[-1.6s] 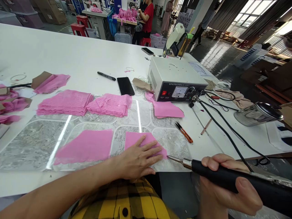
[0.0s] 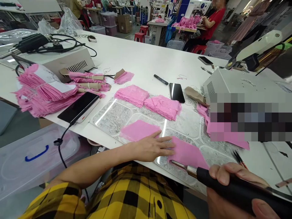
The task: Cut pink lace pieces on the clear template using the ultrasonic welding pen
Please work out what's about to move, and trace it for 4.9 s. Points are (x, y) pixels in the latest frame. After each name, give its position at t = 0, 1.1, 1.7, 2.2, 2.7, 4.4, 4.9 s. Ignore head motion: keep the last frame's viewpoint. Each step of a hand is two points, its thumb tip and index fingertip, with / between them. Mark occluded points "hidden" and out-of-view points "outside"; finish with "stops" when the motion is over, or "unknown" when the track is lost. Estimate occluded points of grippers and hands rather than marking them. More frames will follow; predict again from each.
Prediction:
black ultrasonic welding pen: (251, 195) (231, 181) (224, 174) (225, 172) (222, 169) hidden (149, 138)
left hand: (160, 153)/(173, 154) (144, 147)/(152, 142) (146, 156)/(152, 143) (145, 157)/(153, 142) (145, 158)/(152, 142) (109, 137)/(123, 138) (112, 136)/(125, 136)
right hand: (259, 202)/(239, 178) (232, 187)/(223, 169) (214, 175)/(206, 157) (215, 172)/(208, 156) (211, 170)/(204, 154) unknown

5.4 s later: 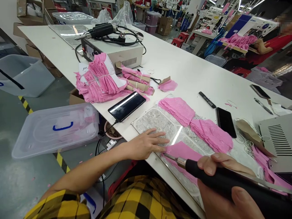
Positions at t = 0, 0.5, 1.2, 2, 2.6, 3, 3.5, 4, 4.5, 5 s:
black ultrasonic welding pen: (246, 188) (256, 192) outside outside (254, 190) (246, 185) (245, 188) (254, 185) (246, 178) (291, 188)
left hand: (151, 148)/(166, 152) (151, 147)/(164, 153) (154, 144)/(166, 155) (150, 143)/(165, 151) (146, 145)/(165, 151) (146, 145)/(164, 150) (147, 144)/(164, 151) (152, 144)/(163, 151) (151, 144)/(162, 151) (154, 145)/(169, 148)
right hand: (235, 185)/(224, 167) (251, 196)/(238, 174) outside outside/(273, 193) (241, 187)/(228, 166) (233, 182)/(222, 165) (228, 179)/(220, 168) (234, 172)/(227, 158) (227, 169)/(221, 160) (268, 171)/(264, 161)

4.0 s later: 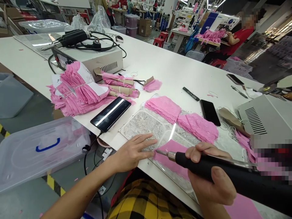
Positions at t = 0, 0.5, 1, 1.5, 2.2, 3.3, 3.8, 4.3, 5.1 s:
black ultrasonic welding pen: (233, 177) (226, 172) (265, 172) (282, 167) (279, 164) (254, 161) (259, 165) (249, 164) (242, 163)
left hand: (143, 150)/(154, 155) (142, 150)/(154, 154) (145, 150)/(159, 150) (171, 155)/(177, 153) (169, 154)/(175, 152) (170, 157)/(174, 152) (165, 159)/(171, 155) (156, 163)/(163, 158) (154, 164)/(162, 159)
right hand: (216, 167)/(208, 154) (209, 165)/(203, 157) (245, 158)/(241, 149) (250, 149)/(247, 142) (244, 146)/(242, 140) (226, 147)/(225, 143) (235, 150)/(231, 144) (226, 151)/(225, 145) (222, 152)/(218, 147)

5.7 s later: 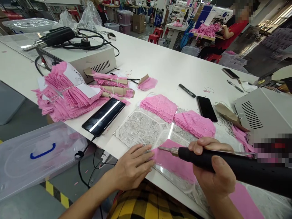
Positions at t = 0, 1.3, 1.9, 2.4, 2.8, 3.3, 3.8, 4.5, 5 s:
black ultrasonic welding pen: (233, 167) (255, 172) (225, 169) (228, 168) (288, 176) (273, 170) (267, 167) (288, 176) outside
left hand: (148, 168)/(157, 162) (143, 167)/(154, 161) (143, 168)/(154, 164) (142, 167)/(154, 163) (151, 163)/(163, 158) (160, 164)/(167, 155) (159, 163)/(167, 155) (157, 162)/(167, 155) unknown
right hand: (212, 156)/(208, 149) (241, 161)/(234, 153) (205, 158)/(199, 149) (209, 157)/(204, 150) (258, 157)/(250, 150) (241, 151)/(239, 147) (234, 149)/(233, 146) (253, 156)/(251, 153) (278, 166)/(275, 162)

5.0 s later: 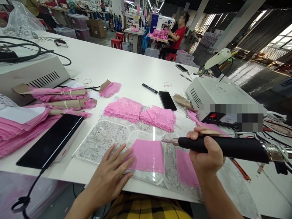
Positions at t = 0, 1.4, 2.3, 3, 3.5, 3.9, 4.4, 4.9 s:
black ultrasonic welding pen: (224, 147) (231, 158) (239, 169) (287, 174) (281, 166) (278, 167) (259, 163) (269, 168)
right hand: (204, 138)/(202, 135) (211, 149)/(207, 144) (220, 160)/(212, 153) (260, 160)/(253, 154) (257, 153)/(251, 148) (254, 156)/(248, 150) (237, 152)/(232, 147) (246, 158)/(240, 153)

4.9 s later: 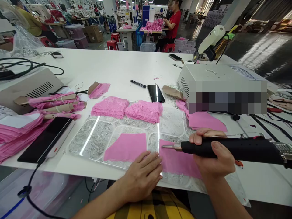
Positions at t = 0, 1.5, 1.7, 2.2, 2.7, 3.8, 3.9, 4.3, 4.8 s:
black ultrasonic welding pen: (230, 150) (255, 156) (254, 155) (243, 151) (265, 159) outside outside outside outside
left hand: (162, 174)/(165, 167) (162, 169)/(165, 161) (164, 166)/(166, 155) (163, 165)/(166, 155) (162, 165)/(166, 156) (162, 166)/(169, 160) stops
right hand: (211, 142)/(206, 138) (230, 144)/(226, 139) (226, 143)/(224, 139) (221, 141)/(218, 139) (237, 146)/(232, 142) (279, 161)/(269, 157) (280, 164)/(271, 159) (274, 163)/(265, 159) outside/(284, 169)

